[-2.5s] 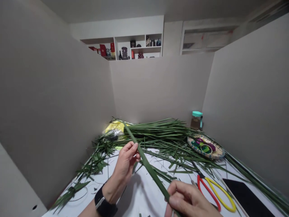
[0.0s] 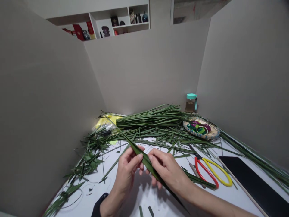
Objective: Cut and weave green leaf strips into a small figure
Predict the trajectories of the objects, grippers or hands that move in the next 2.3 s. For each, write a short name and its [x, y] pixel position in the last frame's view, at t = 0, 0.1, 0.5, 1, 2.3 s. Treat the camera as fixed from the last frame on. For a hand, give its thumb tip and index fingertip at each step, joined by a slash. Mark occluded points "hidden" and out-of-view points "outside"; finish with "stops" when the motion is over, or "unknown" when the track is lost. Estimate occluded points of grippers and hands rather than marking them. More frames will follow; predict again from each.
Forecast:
long green leaf: [146, 160] [145, 160] [146, 162] [147, 167] [160, 178]
left hand: [145, 153]/[144, 149] [144, 152]/[144, 149] [145, 152]/[144, 150] [143, 150]/[143, 150] [126, 160]/[128, 153]
right hand: [146, 154]/[147, 165] [146, 153]/[147, 164] [145, 160]/[149, 166] [146, 158]/[147, 163] [157, 173]/[159, 183]

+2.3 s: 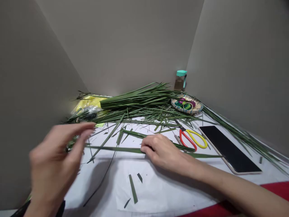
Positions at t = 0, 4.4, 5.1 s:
long green leaf: [147, 151] [140, 162] [140, 164]
small brown craft knife: [177, 139] hidden [169, 123]
left hand: [109, 140]/[111, 133] [137, 156]/[134, 166] [136, 158]/[134, 166]
right hand: [144, 147]/[146, 155] [172, 130]/[175, 129] [175, 121]/[173, 120]

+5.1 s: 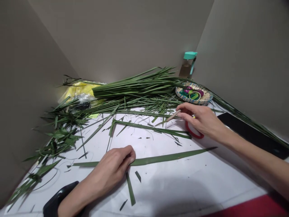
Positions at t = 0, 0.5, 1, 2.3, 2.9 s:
long green leaf: [138, 162] [144, 163] [144, 163] [143, 163] [142, 164]
small brown craft knife: [173, 116] [161, 141] [156, 150] [155, 156] [154, 156]
left hand: [133, 155]/[130, 164] [137, 157]/[136, 166] [138, 157]/[137, 166] [138, 157]/[136, 166] [135, 158]/[133, 167]
right hand: [181, 113]/[177, 112] [151, 149]/[150, 152] [147, 158]/[148, 160] [150, 159]/[148, 165] [152, 160]/[149, 166]

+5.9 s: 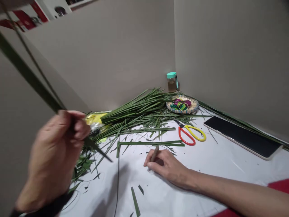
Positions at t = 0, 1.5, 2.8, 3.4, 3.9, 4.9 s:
long green leaf: [56, 107] [134, 164] [138, 166] [137, 166] [137, 166] [133, 165]
small brown craft knife: [154, 154] [159, 155] [157, 165] [159, 166] stops
left hand: [65, 113]/[76, 117] [139, 160]/[138, 157] [142, 160]/[138, 163] [140, 162]/[137, 163] [140, 161]/[137, 164] [138, 161]/[135, 164]
right hand: [148, 164]/[146, 169] [150, 155]/[149, 161] [154, 167]/[147, 169] stops

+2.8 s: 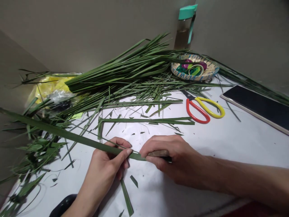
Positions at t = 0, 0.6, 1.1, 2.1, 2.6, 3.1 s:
long green leaf: [129, 154] [126, 155] [126, 155] [121, 154] [114, 152] [99, 154]
small brown craft knife: [158, 153] [161, 155] [163, 157] stops
left hand: [134, 146]/[129, 147] [131, 147]/[126, 149] [131, 146]/[127, 150] [127, 147]/[123, 151] [122, 145]/[117, 149] [112, 146]/[107, 150]

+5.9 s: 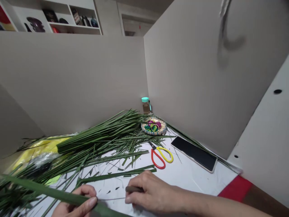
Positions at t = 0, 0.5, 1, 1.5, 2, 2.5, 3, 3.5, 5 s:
long green leaf: [81, 205] [98, 206] [97, 216] [97, 213] [96, 211] outside [94, 216] [98, 195] [110, 175]
small brown craft knife: [134, 189] [151, 161] [161, 145] stops
thin leaf rib sliver: [118, 198] [145, 201] [122, 209] hidden hidden hidden hidden hidden hidden
right hand: [128, 203]/[135, 201] [155, 145]/[154, 142] [125, 208]/outside [177, 130]/[176, 133] [169, 129]/[168, 125] outside outside [95, 213]/outside [109, 165]/[114, 174]

